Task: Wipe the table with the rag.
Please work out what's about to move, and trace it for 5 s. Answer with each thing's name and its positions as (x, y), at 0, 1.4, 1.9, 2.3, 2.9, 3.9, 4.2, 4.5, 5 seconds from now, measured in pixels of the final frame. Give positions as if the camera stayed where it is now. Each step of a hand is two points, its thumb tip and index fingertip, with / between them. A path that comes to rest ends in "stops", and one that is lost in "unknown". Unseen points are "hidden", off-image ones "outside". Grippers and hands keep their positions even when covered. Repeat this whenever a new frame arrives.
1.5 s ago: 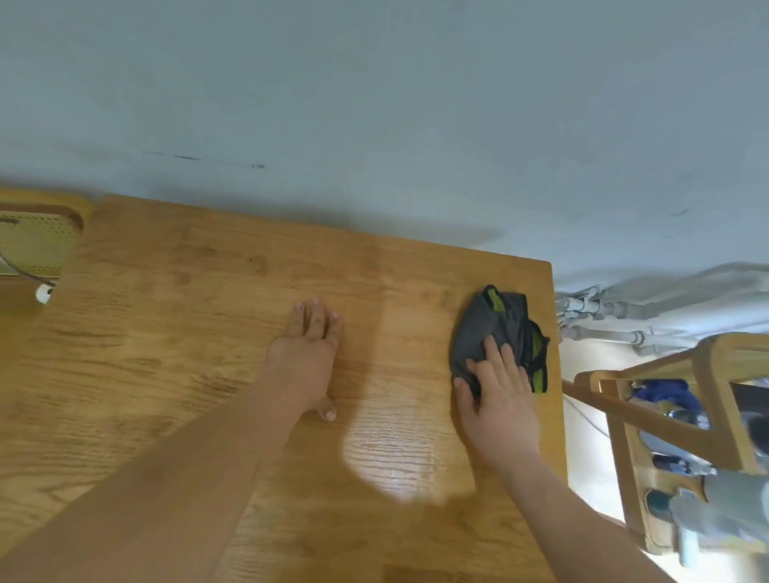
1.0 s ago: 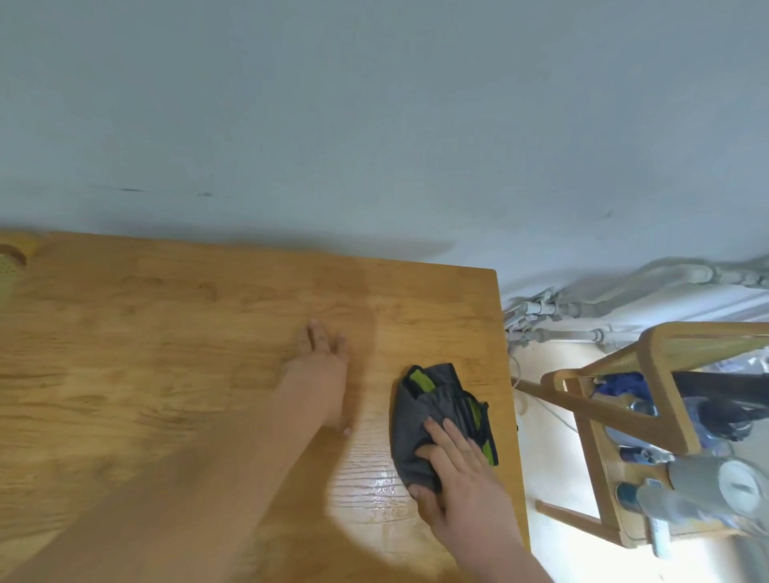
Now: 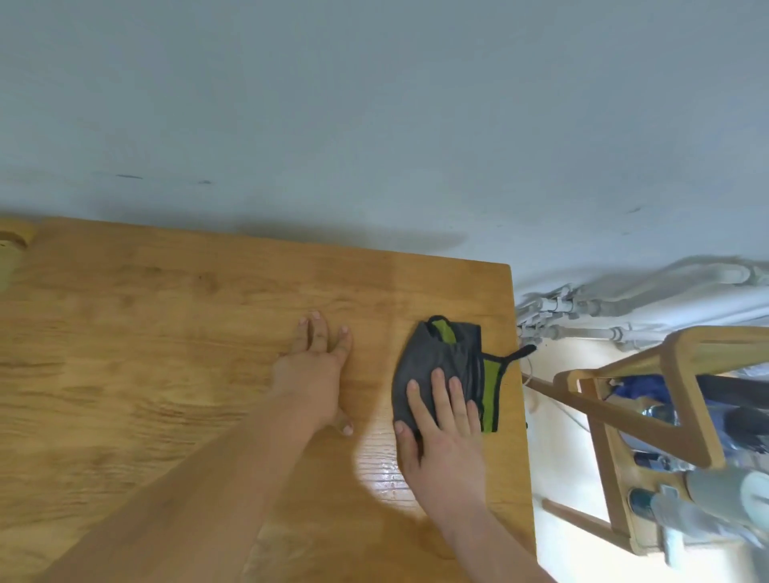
dark gray and green rag: (447, 373) (90, 464) outside (20, 370) (112, 236) outside outside outside outside
left hand: (355, 428)/(348, 319) (49, 451)/(45, 376) outside (23, 402)/(49, 358) (107, 264)/(130, 235) (3, 433)/(18, 386) outside outside outside
right hand: (405, 425)/(414, 386) (104, 424)/(95, 427) (54, 344)/(78, 340) (107, 349)/(106, 266) (131, 347)/(135, 265) (96, 377)/(96, 341) (70, 518)/(88, 487) outside/(198, 567) outside/(244, 572)

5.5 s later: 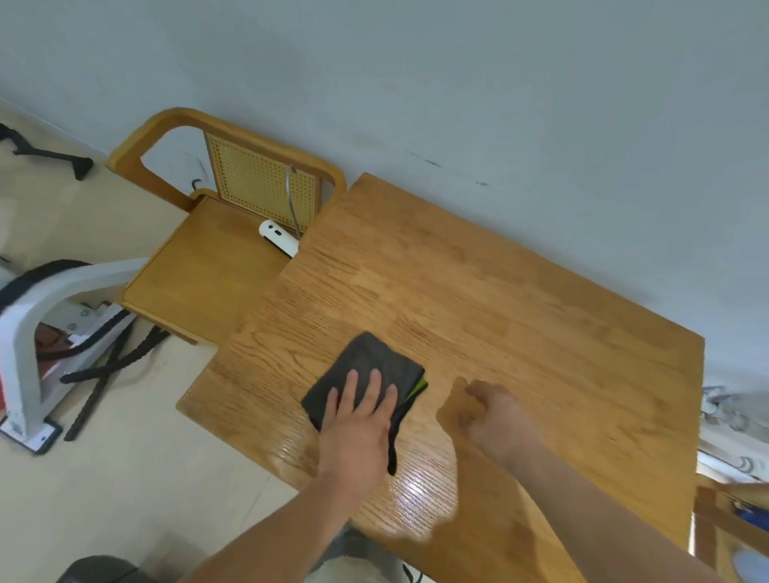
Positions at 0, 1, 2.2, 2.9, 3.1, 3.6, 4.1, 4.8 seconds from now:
dark gray and green rag: (367, 382) (437, 277) (474, 265) (474, 452) (426, 390) (444, 470) outside (648, 556)
left hand: (384, 417)/(395, 377) (428, 299)/(453, 291) (468, 282)/(489, 273) (444, 477)/(478, 468) (435, 417)/(439, 384) (432, 527)/(453, 490) outside (636, 582)/(657, 559)
right hand: (461, 417)/(468, 385) (454, 325)/(494, 261) (479, 313)/(520, 285) (566, 467)/(558, 437) (579, 515)/(570, 482) outside/(615, 548) outside outside/(709, 572)

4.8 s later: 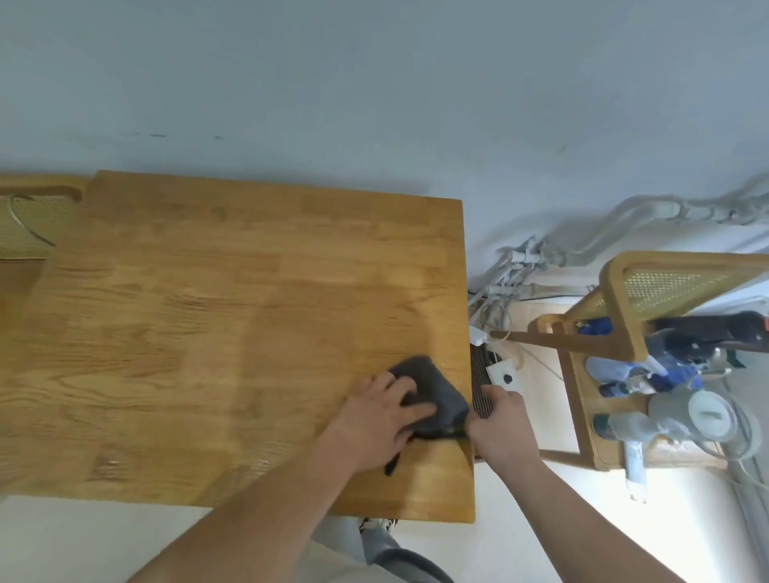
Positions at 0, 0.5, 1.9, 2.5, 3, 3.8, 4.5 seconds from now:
dark gray and green rag: (423, 399) (363, 339) (338, 287) (258, 190) (298, 174) (464, 281) (458, 251)
left hand: (415, 424)/(432, 398) (367, 369)/(379, 341) (332, 308)/(341, 286) (275, 205)/(266, 189) (307, 191)/(302, 174) (467, 315)/(478, 296) (475, 290)/(465, 285)
right hand: (468, 414)/(476, 388) (407, 356)/(432, 287) (409, 291)/(405, 265) (380, 271)/(385, 215) (382, 272)/(391, 216) (501, 287)/(488, 293) (500, 313)/(491, 311)

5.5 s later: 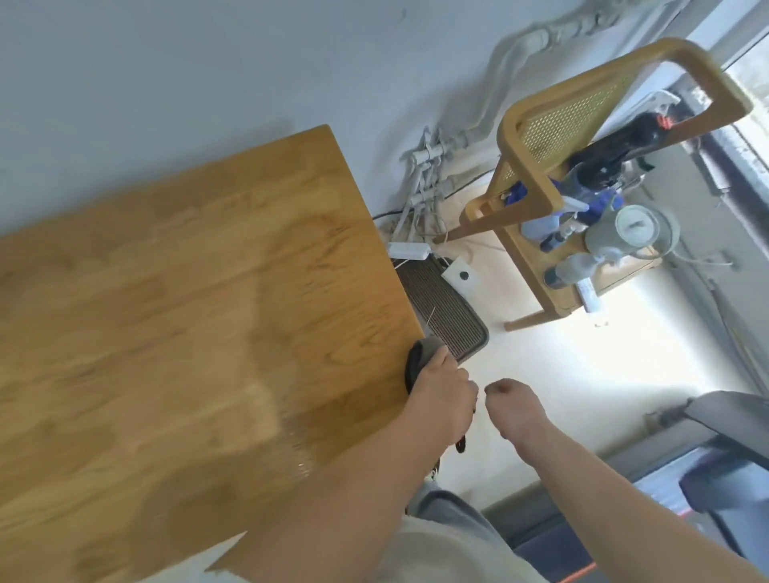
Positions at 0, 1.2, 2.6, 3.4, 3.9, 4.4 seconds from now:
dark gray and green rag: (424, 364) (297, 487) outside outside outside outside
left hand: (461, 402)/(459, 397) (235, 509)/(257, 484) outside outside outside outside
right hand: (494, 400)/(490, 406) (302, 480)/(326, 493) (72, 582)/outside outside outside outside

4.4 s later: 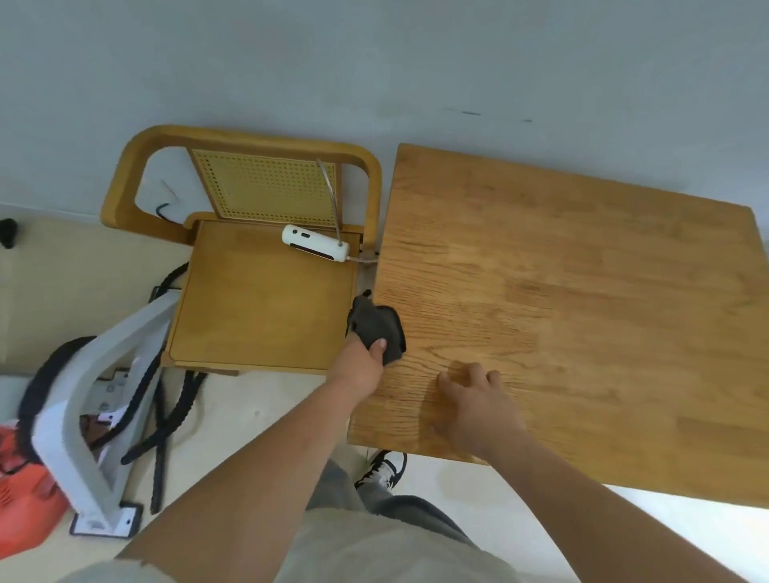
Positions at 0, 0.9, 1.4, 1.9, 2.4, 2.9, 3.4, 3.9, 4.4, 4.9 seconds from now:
dark gray and green rag: (376, 328) (370, 352) (393, 230) (401, 182) (408, 155) (480, 161) (429, 148) (493, 227) (460, 158) (548, 165)
left hand: (379, 337)/(358, 332) (375, 366)/(349, 351) (400, 238)/(382, 239) (407, 190)/(386, 179) (405, 168)/(396, 144) (476, 152)/(471, 157) (424, 151)/(427, 140) (480, 246)/(493, 229) (466, 169)/(461, 147) (552, 157)/(533, 173)
right hand: (428, 421)/(440, 369) (433, 340)/(452, 310) (422, 236)/(447, 192) (441, 225)/(454, 161) (442, 223)/(457, 157) (441, 230)/(480, 164) (436, 222)/(470, 162) (542, 199)/(532, 180) (573, 224)/(563, 172) (565, 225)/(559, 174)

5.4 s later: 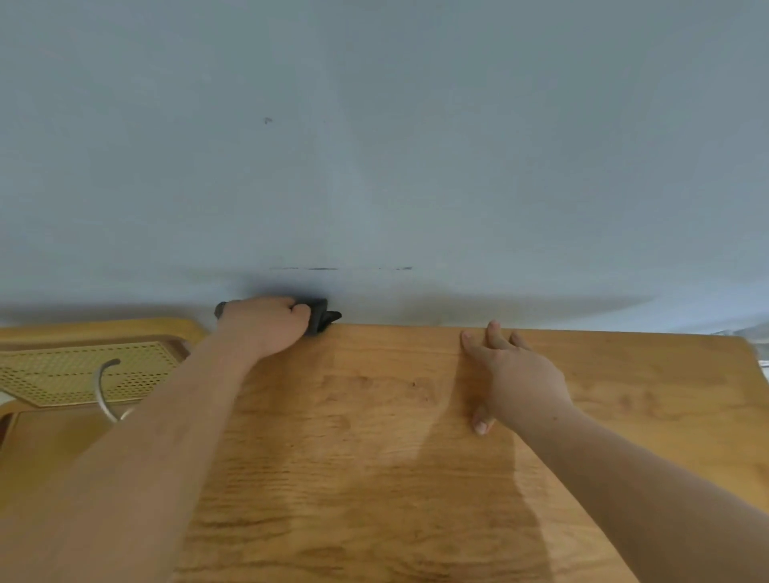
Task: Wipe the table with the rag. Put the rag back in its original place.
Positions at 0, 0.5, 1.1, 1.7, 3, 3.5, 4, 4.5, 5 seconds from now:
dark gray and green rag: (303, 315) (429, 330) (630, 335) (730, 335) hidden hidden hidden hidden hidden
left hand: (297, 304)/(286, 330) (431, 326)/(415, 314) (634, 332)/(608, 331) (746, 349)/(709, 343) unknown
right hand: (483, 430)/(464, 324) (488, 422)/(497, 329) (693, 409)/(689, 337) outside unknown

